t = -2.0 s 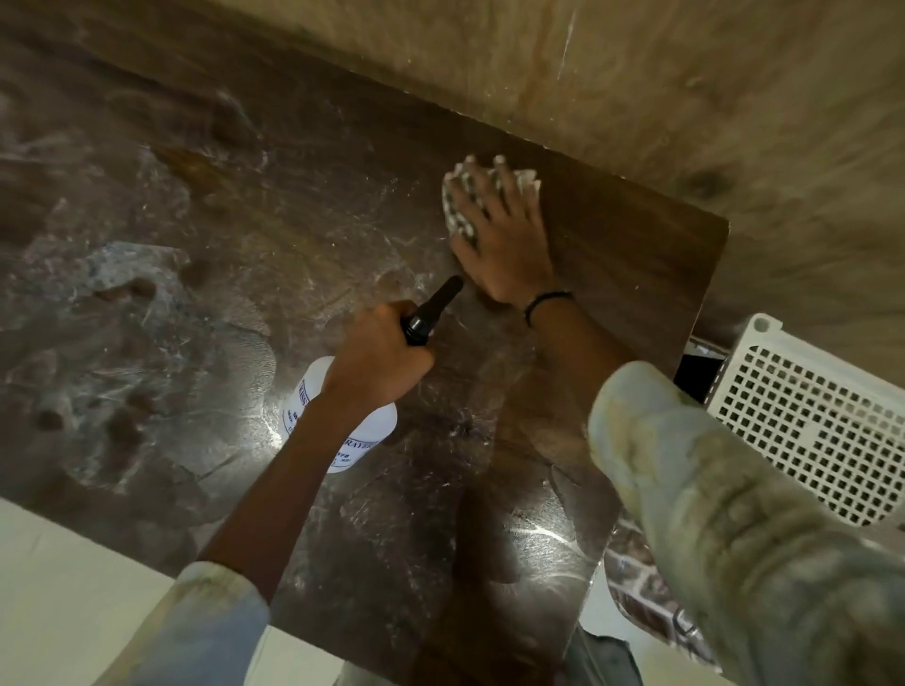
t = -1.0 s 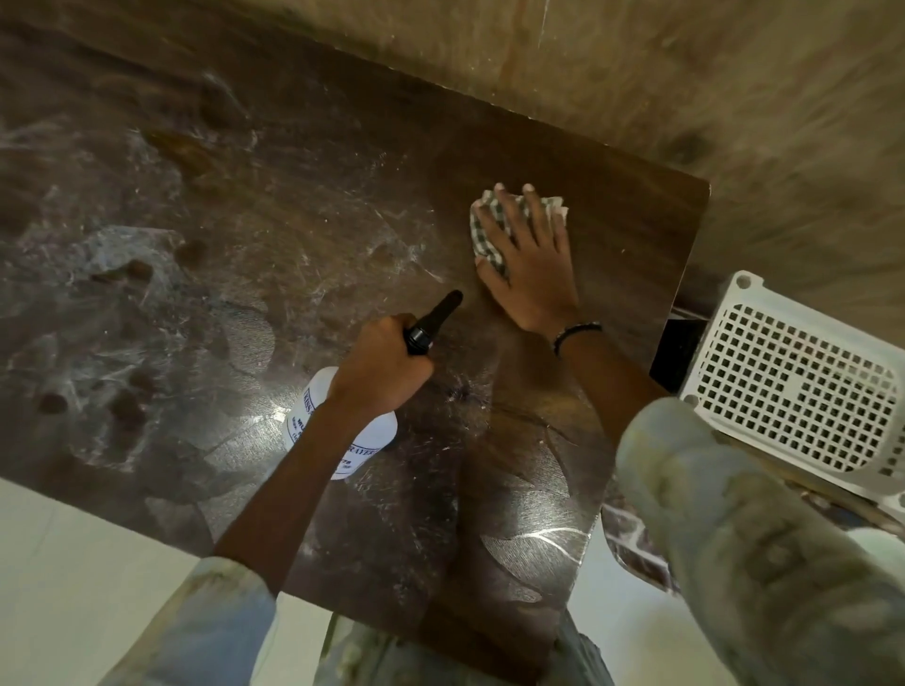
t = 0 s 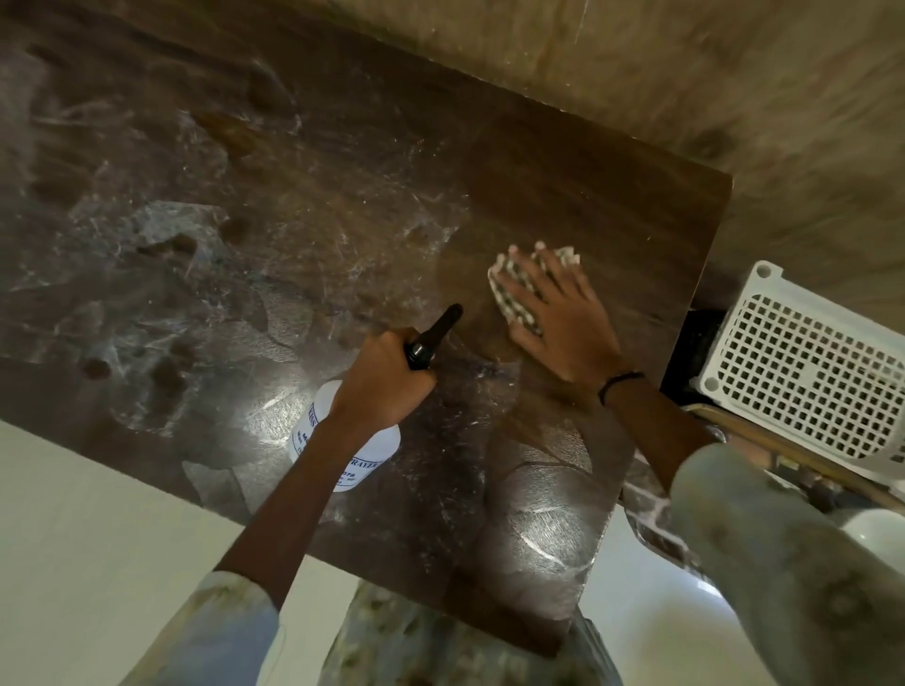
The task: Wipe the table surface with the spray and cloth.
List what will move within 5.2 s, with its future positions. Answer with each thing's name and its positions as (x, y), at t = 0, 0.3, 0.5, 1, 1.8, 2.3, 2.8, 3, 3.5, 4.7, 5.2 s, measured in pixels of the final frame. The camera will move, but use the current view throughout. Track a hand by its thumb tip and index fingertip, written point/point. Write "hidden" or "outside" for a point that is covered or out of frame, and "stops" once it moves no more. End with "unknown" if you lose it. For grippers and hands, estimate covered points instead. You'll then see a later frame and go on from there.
white spray bottle with black nozzle: (369, 440) (361, 459) (358, 467) (373, 514) (349, 517) (321, 522) (311, 528) (302, 538) (298, 571) outside outside
folded checkered cloth: (532, 284) (461, 247) (491, 314) (492, 318) (480, 313) (489, 333) (495, 373) (442, 353) (482, 374) (496, 449) (432, 522)
left hand: (420, 369)/(427, 360) (410, 383)/(414, 376) (409, 394)/(415, 386) (434, 447)/(445, 434) (398, 437)/(407, 429) (381, 440)/(381, 434) (373, 452)/(373, 444) (367, 464)/(369, 456) (356, 497)/(363, 486) (341, 600)/(352, 603) (332, 604)/(338, 600)
right hand: (510, 315)/(503, 264) (432, 275)/(430, 229) (474, 349)/(459, 299) (475, 351)/(464, 303) (450, 338)/(449, 290) (461, 358)/(460, 309) (473, 404)/(467, 353) (412, 384)/(413, 332) (449, 394)/(452, 344) (469, 473)/(469, 422) (418, 561)/(401, 508)

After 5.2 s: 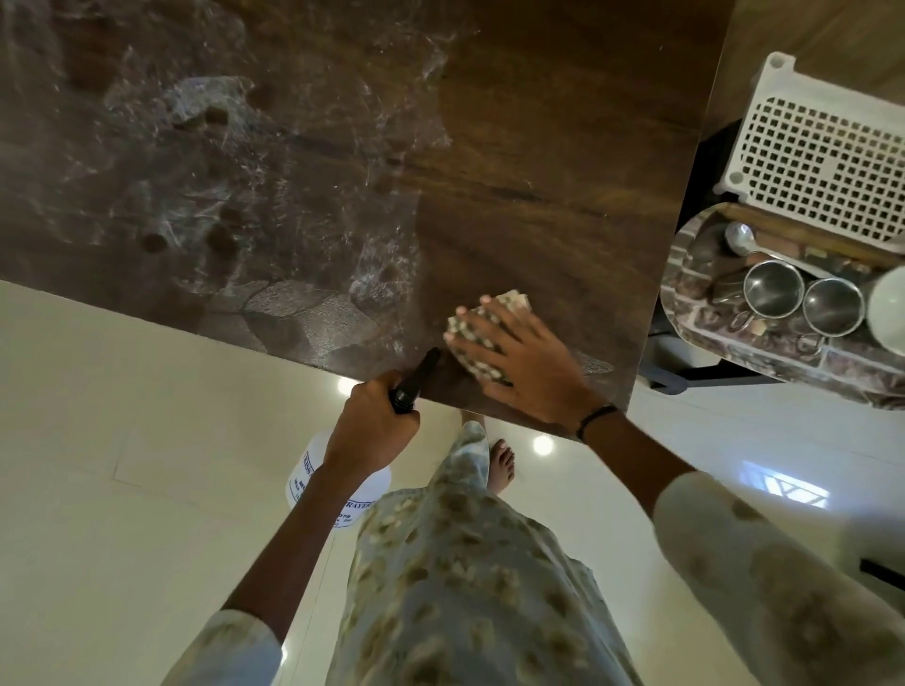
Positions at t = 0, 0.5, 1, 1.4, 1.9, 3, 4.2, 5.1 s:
white spray bottle with black nozzle: (363, 482) (353, 503) (384, 524) (326, 500) (281, 480) (216, 457) (215, 390) (251, 358)
folded checkered cloth: (486, 335) (465, 322) (517, 329) (420, 354) (444, 324) (332, 330) (353, 334) (432, 252)
left hand: (406, 408)/(412, 402) (442, 463)/(444, 459) (430, 453)/(434, 447) (366, 418)/(365, 414) (324, 405)/(329, 394) (262, 383)/(274, 375) (286, 323)/(288, 323) (311, 298)/(319, 289)
right hand: (478, 371)/(456, 326) (455, 358)/(433, 319) (500, 360)/(489, 315) (386, 386)/(385, 341) (417, 349)/(415, 301) (309, 365)/(303, 326) (341, 369)/(325, 327) (404, 279)/(408, 230)

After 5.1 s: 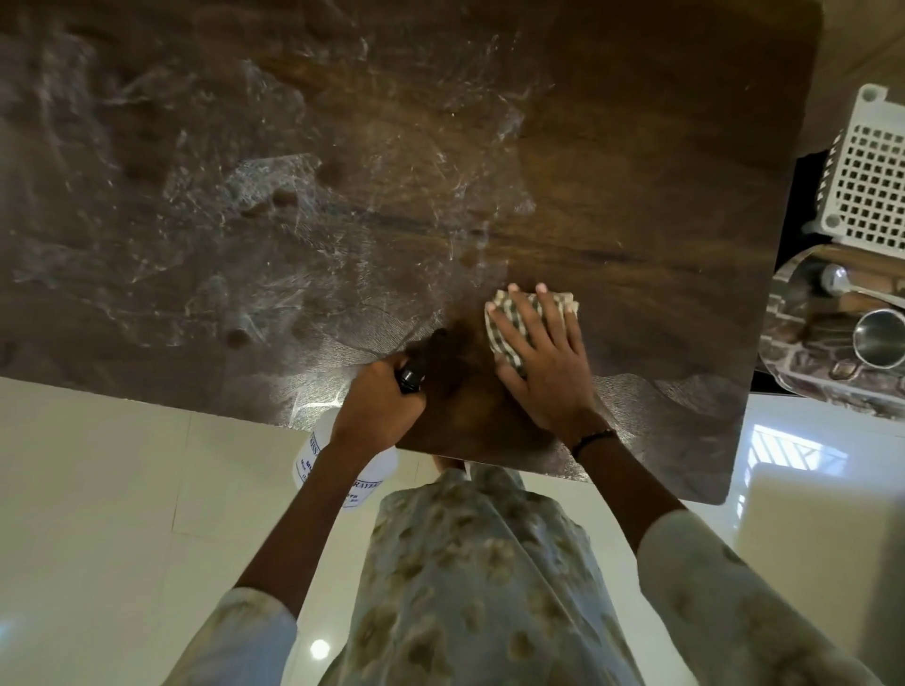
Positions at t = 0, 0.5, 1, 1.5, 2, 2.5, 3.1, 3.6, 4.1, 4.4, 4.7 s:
white spray bottle with black nozzle: (369, 463) (359, 452) (356, 436) (376, 398) (407, 359) (383, 345) (346, 289) (366, 253) (395, 225) (374, 215) (362, 195)
folded checkered cloth: (527, 325) (503, 331) (485, 327) (466, 322) (537, 282) (524, 192) (496, 171) (532, 188) (532, 180) (560, 123) (472, 130)
left hand: (417, 391)/(422, 379) (405, 376)/(408, 368) (401, 361)/(406, 352) (422, 325)/(426, 324) (451, 285)/(451, 288) (429, 273)/(437, 266) (397, 224)/(410, 216) (425, 193)/(436, 189) (451, 162)/(453, 164) (433, 153)/(437, 154) (419, 137)/(428, 129)
right hand: (500, 354)/(498, 303) (492, 367)/(473, 319) (479, 366)/(454, 320) (460, 364)/(436, 322) (517, 312)/(505, 263) (494, 223)/(490, 171) (465, 200)/(465, 149) (501, 217)/(505, 163) (499, 204)/(508, 153) (525, 149)/(535, 96) (447, 166)/(445, 123)

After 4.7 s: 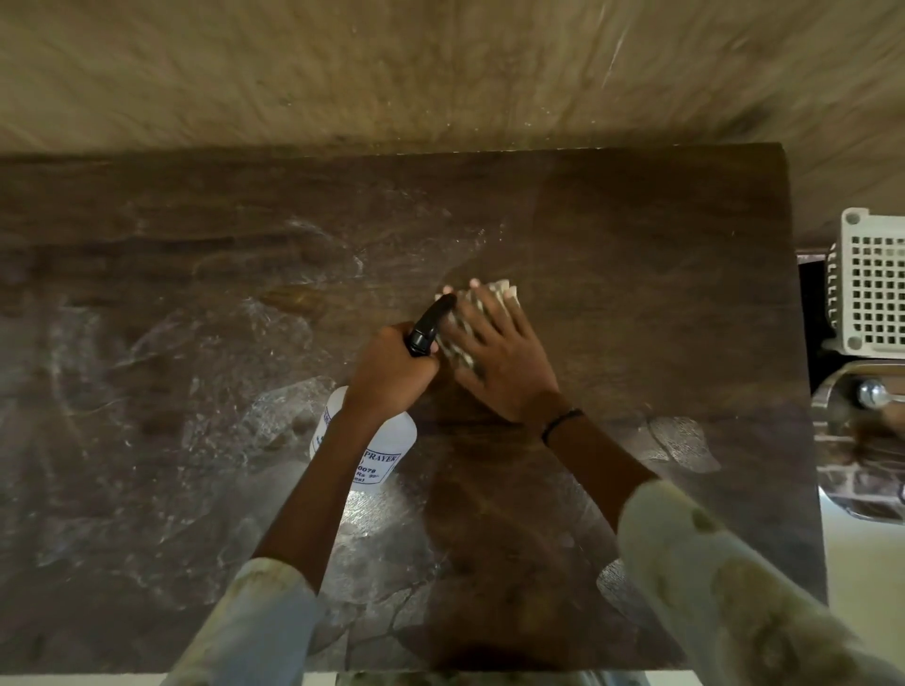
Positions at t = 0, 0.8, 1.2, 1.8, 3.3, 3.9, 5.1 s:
white spray bottle with black nozzle: (387, 433) (405, 374) (421, 338) (401, 331) (308, 336) (282, 356) (311, 422)
folded checkered cloth: (477, 320) (542, 275) (545, 262) (507, 177) (428, 168) (388, 165) (421, 198)
left hand: (432, 357)/(441, 353) (455, 304)/(461, 301) (470, 268)/(472, 266) (447, 258)/(451, 251) (345, 252)/(344, 249) (315, 276)/(319, 271) (353, 353)/(362, 345)
right hand: (459, 360)/(448, 316) (522, 309)/(513, 257) (521, 290)/(516, 243) (474, 206)/(477, 165) (401, 198)/(397, 157) (364, 193)/(357, 152) (407, 230)/(390, 188)

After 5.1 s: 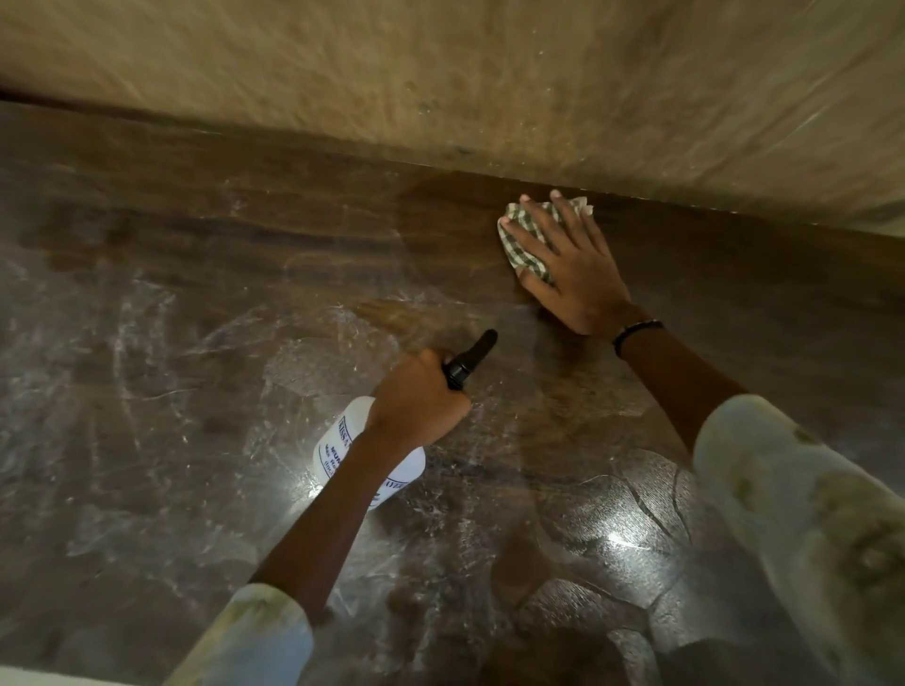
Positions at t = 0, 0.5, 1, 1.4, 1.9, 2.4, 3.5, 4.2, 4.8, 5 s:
white spray bottle with black nozzle: (397, 460) (380, 453) (365, 474) (365, 494) (365, 544) (351, 605) outside outside outside outside
folded checkered cloth: (543, 235) (523, 243) (551, 301) (490, 357) (448, 358) (543, 383) (439, 453) (463, 537) (536, 520) (518, 524)
left hand: (450, 391)/(461, 383) (428, 372)/(432, 365) (413, 398)/(419, 387) (416, 416)/(422, 406) (422, 462)/(422, 454) (446, 544)/(448, 539) (409, 584)/(415, 571) (424, 672)/(432, 661) outside outside
right hand: (522, 266)/(510, 217) (494, 271)/(489, 224) (533, 337)/(518, 285) (478, 403)/(458, 355) (425, 402)/(413, 352) (521, 414)/(509, 361) (416, 497)/(401, 443) (458, 589)/(427, 538) (518, 554)/(498, 503) (493, 557)/(480, 504)

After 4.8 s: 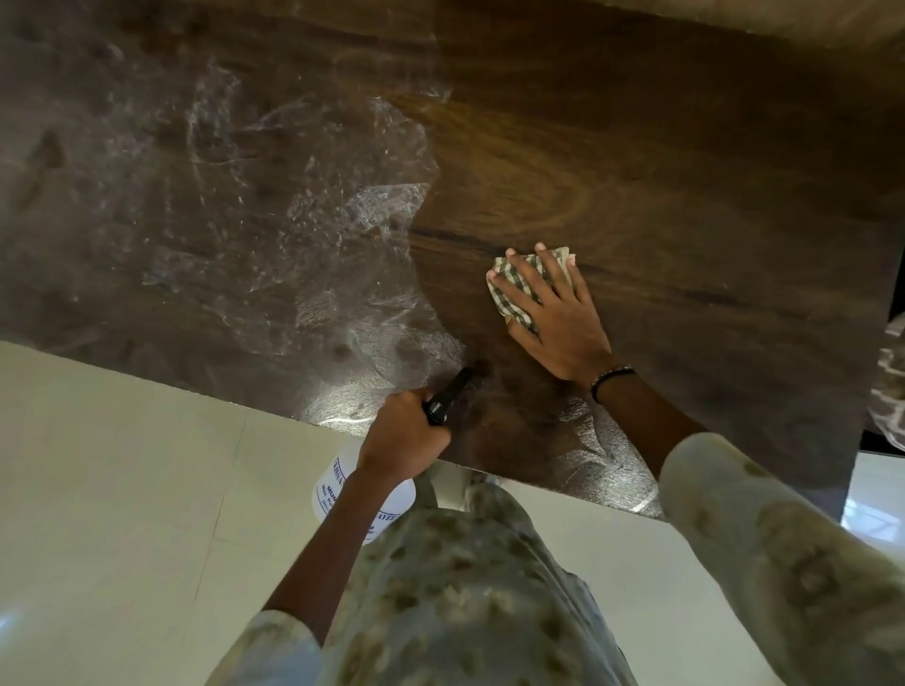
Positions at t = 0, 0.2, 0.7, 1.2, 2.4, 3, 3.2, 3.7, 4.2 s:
white spray bottle with black nozzle: (389, 494) (380, 494) (360, 505) (343, 519) (266, 535) (230, 525) (217, 522) (200, 495) (191, 481)
folded checkered cloth: (530, 286) (514, 287) (507, 361) (477, 398) (429, 396) (420, 403) (419, 374) (353, 400) (325, 392)
left hand: (439, 423)/(441, 429) (421, 421)/(425, 424) (405, 426)/(413, 423) (391, 441)/(399, 440) (319, 467)/(330, 456) (279, 461)/(288, 456) (270, 453)/(274, 448) (250, 423)/(266, 400) (250, 413)/(250, 410)
right hand: (512, 315)/(498, 271) (489, 314)/(483, 270) (494, 397)/(476, 349) (464, 437)/(447, 394) (417, 427)/(404, 381) (404, 434)/(389, 387) (398, 402)/(391, 353) (343, 438)/(322, 395) (313, 431)/(295, 387)

